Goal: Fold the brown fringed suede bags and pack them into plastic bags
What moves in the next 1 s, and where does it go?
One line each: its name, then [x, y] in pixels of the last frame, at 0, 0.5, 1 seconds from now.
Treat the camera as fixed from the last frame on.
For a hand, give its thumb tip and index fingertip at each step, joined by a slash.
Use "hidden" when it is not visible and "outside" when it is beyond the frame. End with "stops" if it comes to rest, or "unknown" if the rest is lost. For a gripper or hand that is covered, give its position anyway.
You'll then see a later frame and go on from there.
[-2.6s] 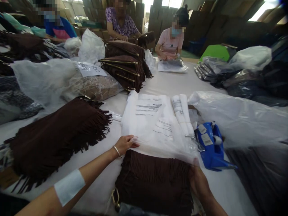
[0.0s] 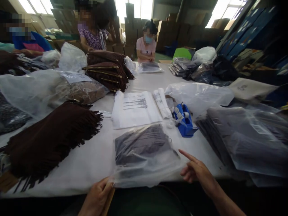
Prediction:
left hand: [114, 176]/[116, 187] [112, 188]/[116, 188] [112, 183]/[116, 190]
right hand: [187, 162]/[182, 152] [132, 180]/[126, 175] [124, 164]/[120, 158]

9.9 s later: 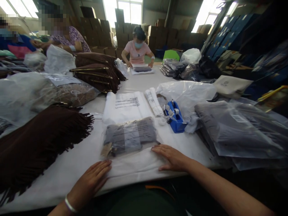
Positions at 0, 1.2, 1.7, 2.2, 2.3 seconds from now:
brown fringed suede bag: [130, 137] hidden hidden [126, 144] [127, 143]
translucent plastic bag: [131, 147] hidden hidden [126, 150] [129, 150]
strip of clear tape: hidden [185, 121] [185, 122] [189, 127] [190, 125]
right hand: [159, 166]/[151, 149] [191, 122]/[188, 121] [189, 127]/[186, 128] [189, 126]/[194, 120] [189, 130]/[195, 123]

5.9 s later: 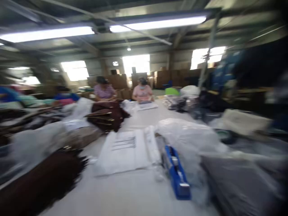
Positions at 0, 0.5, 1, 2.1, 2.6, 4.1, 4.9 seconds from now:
brown fringed suede bag: [40, 183] [8, 201] outside [84, 201] outside outside outside

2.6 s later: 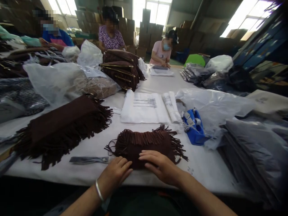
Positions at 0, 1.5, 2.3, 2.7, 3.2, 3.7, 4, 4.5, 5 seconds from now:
brown fringed suede bag: [146, 149] [147, 153] [146, 155] [144, 155] [144, 150] [142, 145] [144, 144] [146, 150] [146, 147]
left hand: [130, 170]/[133, 163] [88, 172]/[92, 169] [132, 177]/[135, 182] [131, 177]/[131, 186] [125, 164]/[121, 156] [121, 142]/[115, 139] [111, 145]/[112, 144] [96, 178]/[92, 181] [117, 174]/[117, 165]
right hand: [158, 165]/[151, 155] [127, 176]/[119, 165] [129, 166]/[124, 161] [136, 181]/[127, 162] [136, 160]/[132, 156] [135, 153]/[135, 150] [136, 152]/[135, 149] [131, 187]/[126, 173] [131, 186]/[132, 178]

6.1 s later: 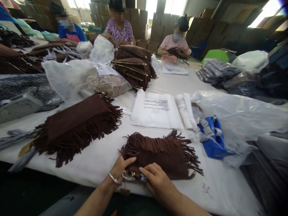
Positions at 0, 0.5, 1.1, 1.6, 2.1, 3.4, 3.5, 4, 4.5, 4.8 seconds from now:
brown fringed suede bag: [158, 158] [164, 158] [160, 156] [165, 158] [162, 157] [155, 163] [155, 163] [149, 162] [154, 164] [159, 165]
left hand: [137, 158]/[138, 151] [143, 157]/[144, 144] [169, 168]/[188, 164] [170, 177]/[188, 175] unknown
right hand: [149, 180]/[139, 169] [140, 193]/[138, 173] [195, 189]/[185, 183] unknown

